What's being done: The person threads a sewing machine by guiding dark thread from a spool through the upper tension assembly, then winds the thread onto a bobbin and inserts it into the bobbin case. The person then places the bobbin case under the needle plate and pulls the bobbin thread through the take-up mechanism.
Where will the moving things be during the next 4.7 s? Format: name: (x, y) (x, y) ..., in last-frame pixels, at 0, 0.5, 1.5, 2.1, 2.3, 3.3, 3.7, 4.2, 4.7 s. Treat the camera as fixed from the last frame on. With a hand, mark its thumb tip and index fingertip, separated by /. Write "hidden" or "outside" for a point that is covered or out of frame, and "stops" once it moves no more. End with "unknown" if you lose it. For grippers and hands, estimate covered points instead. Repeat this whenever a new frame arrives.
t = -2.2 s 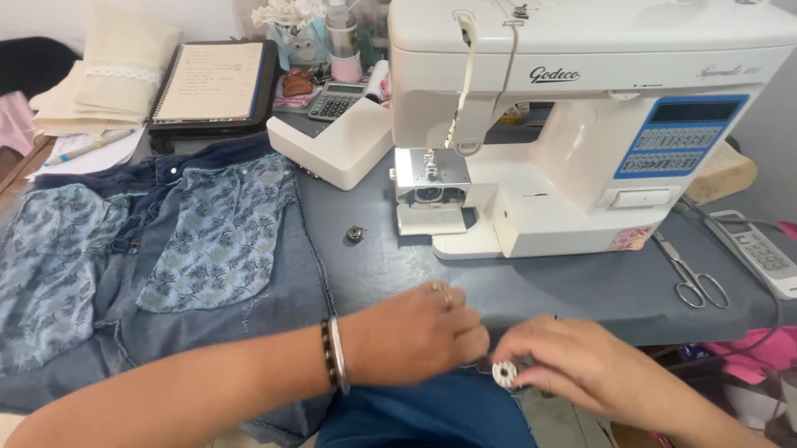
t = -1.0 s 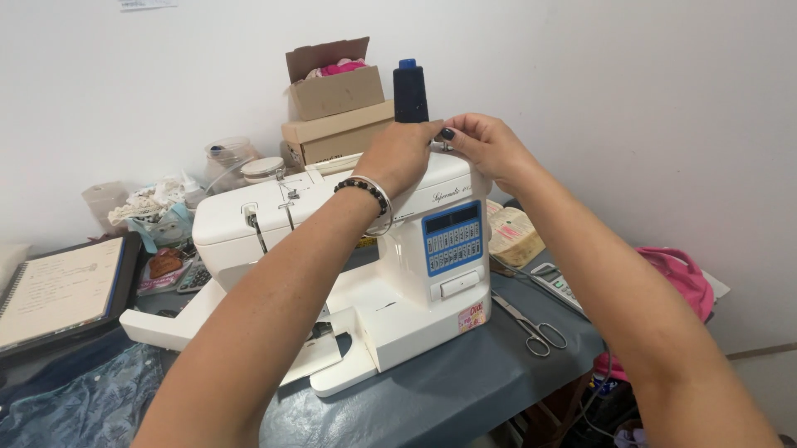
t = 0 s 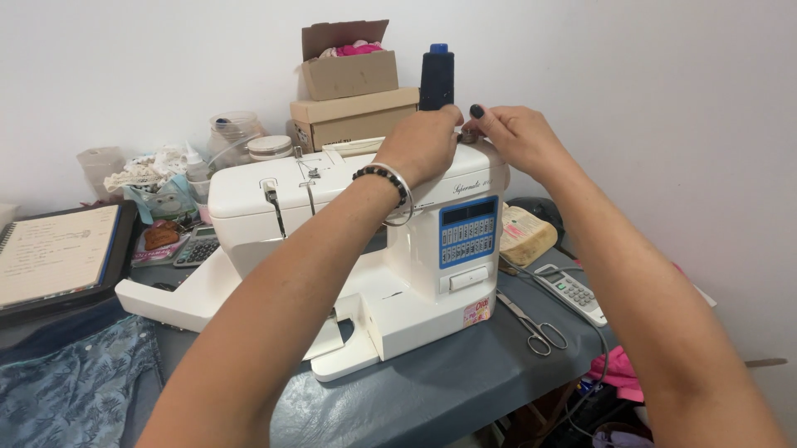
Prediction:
dark thread strand: hidden (429, 178) (515, 167) (425, 155) (426, 158) (424, 162) (423, 159) (428, 161) (431, 155)
left hand: (449, 131)/(452, 130) (370, 232)/(373, 236) (430, 199)/(461, 204) (368, 182)/(374, 200) (371, 186)/(373, 208) (366, 186)/(372, 203) (364, 195)/(374, 205) (374, 184)/(374, 205) (373, 209)/(383, 213)
right hand: (470, 103)/(467, 127) (467, 133)/(470, 128) (611, 144)/(594, 162) (474, 121)/(472, 124) (478, 127)/(479, 131) (467, 121)/(464, 127) (484, 137)/(485, 138) (465, 122)/(460, 125) (490, 135)/(489, 135)

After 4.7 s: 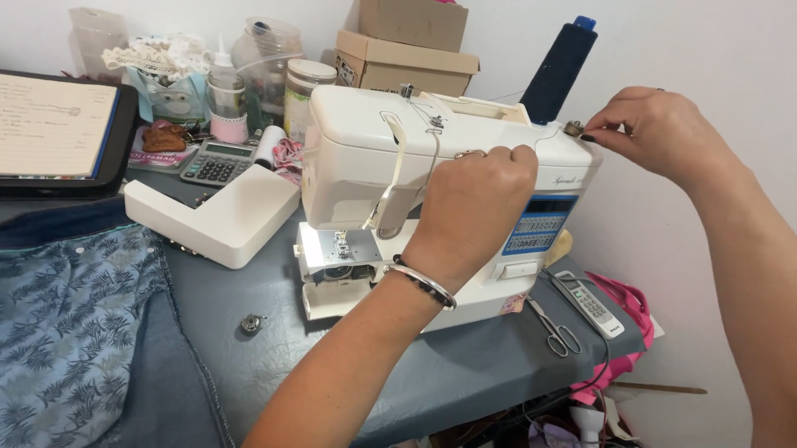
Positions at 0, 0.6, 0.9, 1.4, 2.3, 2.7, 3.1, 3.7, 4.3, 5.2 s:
dark thread strand: (544, 139) (541, 142) (541, 143) (546, 143) (570, 151) stops
left hand: (483, 181)/(502, 190) (481, 182)/(498, 184) (487, 176)/(498, 182) (513, 173)/(513, 166) (534, 160)/(530, 161) (532, 168)/(526, 167) (534, 167)/(521, 177) (540, 158)/(532, 172) (547, 157)/(540, 174) (544, 161)/(538, 175)
right hand: (593, 136)/(589, 134) (575, 116)/(566, 120) (575, 114)/(566, 125) (588, 138)/(588, 131) (607, 137)/(575, 142) (620, 143)/(597, 122) (686, 78)/(629, 59) (676, 59)/(622, 53) (560, 70)/(585, 42) (547, 81)/(565, 59)

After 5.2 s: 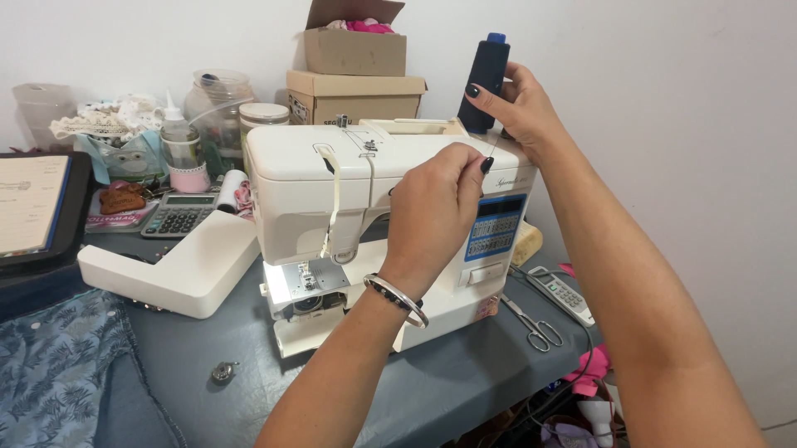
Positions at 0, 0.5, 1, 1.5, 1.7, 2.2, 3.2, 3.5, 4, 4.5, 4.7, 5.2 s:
dark thread strand: (494, 147) (491, 149) (495, 147) (492, 148) (491, 150) (495, 148) (487, 161) stops
left hand: (473, 163)/(472, 178) (476, 168)/(473, 182) (477, 168)/(474, 181) (477, 169)/(473, 183) (475, 169)/(472, 183) (479, 168)/(476, 181) (490, 214)/(470, 217) (491, 212)/(469, 207) (486, 211)/(474, 194) (487, 211)/(473, 195) (484, 212)/(473, 195) (494, 215)/(481, 191)
right hand: (470, 91)/(488, 68) (469, 90)/(482, 73) (470, 88)/(485, 72) (471, 88)/(484, 69) (469, 90)/(482, 71) (485, 81)/(486, 78) (471, 87)/(484, 68) stops

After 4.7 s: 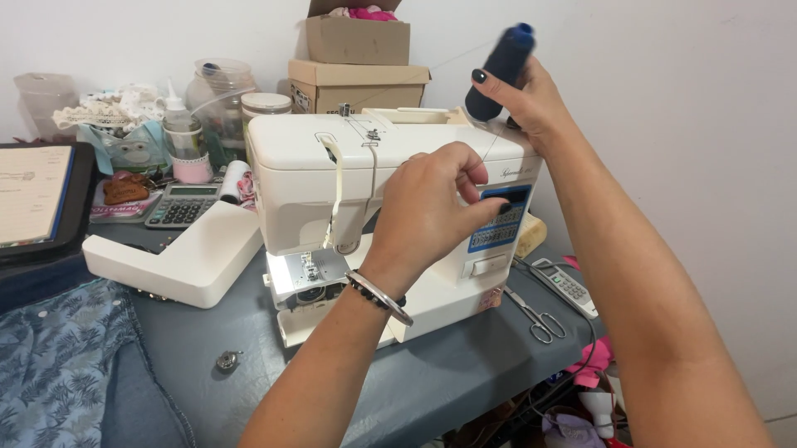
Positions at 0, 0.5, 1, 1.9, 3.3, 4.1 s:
dark thread strand: (493, 144) (497, 144) (497, 149) (499, 146) (498, 145) (514, 142)
left hand: (492, 202)/(481, 185) (502, 206)/(489, 181) (506, 213)/(487, 202) (510, 213)/(492, 187) (503, 213)/(486, 190) (517, 227)/(512, 187)
right hand: (479, 76)/(493, 60) (479, 77)/(495, 58) (479, 76)/(494, 59) (481, 76)/(494, 60) (487, 65)/(493, 62) (535, 161)/(525, 149)

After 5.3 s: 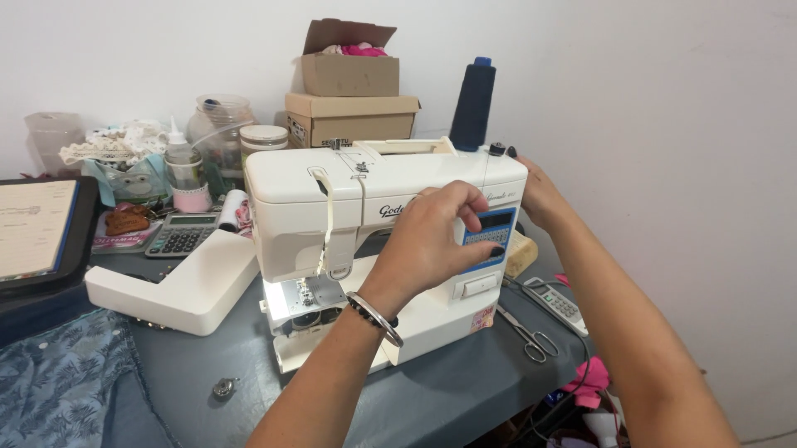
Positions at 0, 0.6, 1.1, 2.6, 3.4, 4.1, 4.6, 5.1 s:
dark thread strand: (486, 172) (483, 173) (482, 175) (484, 174) (484, 174) (484, 175) (492, 186) (460, 211)
left hand: (490, 253)/(485, 212) (491, 256)/(484, 207) (489, 254)/(482, 211) (490, 257)/(488, 207) (490, 255)/(487, 209) (492, 254)/(486, 205) (489, 278)/(479, 238) (393, 357)/(374, 346)
right hand: (510, 145)/(494, 169) (458, 112)/(468, 116) (440, 128)/(452, 126) (454, 104)/(459, 112) (476, 104)/(473, 124) (466, 100)/(467, 111) (495, 127)/(487, 145) (504, 151)/(508, 139)

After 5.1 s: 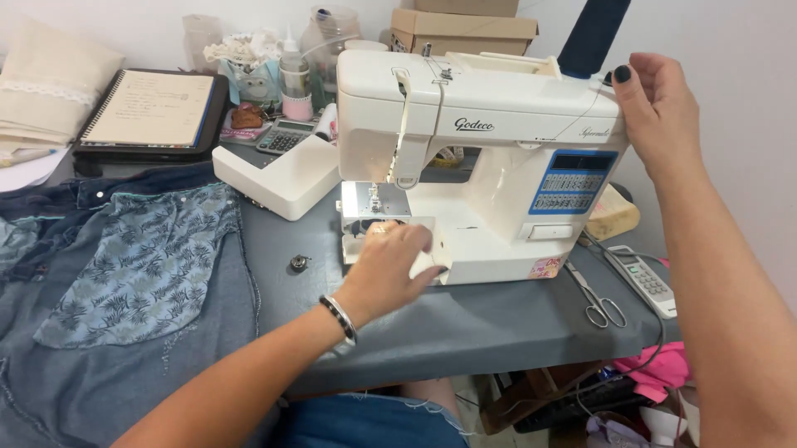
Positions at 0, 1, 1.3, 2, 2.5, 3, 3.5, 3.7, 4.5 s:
navy thread cone: (593, 32) (593, 32) (593, 32) (593, 32) (593, 32) (613, 23) (605, 25) (605, 23) (604, 17)
dark thread strand: (548, 139) (637, 97) (615, 80) (603, 95) (579, 93) (581, 103) (588, 96) (587, 97) (580, 94)
left hand: (442, 271)/(427, 257) (616, 255)/(557, 221) (599, 231)/(530, 192) (573, 219)/(538, 178) (545, 195)/(529, 160) (545, 206)/(540, 170) (556, 208)/(564, 148) (552, 205)/(564, 141) (548, 167)/(553, 141)
right hand: (621, 71)/(634, 62) (610, 74)/(611, 78) (614, 72)/(613, 79) (663, 82)/(634, 88) outside/(610, 38) outside/(615, 33) (623, 1)/(609, 32) (620, 3)/(606, 31) (628, 51)/(610, 71)

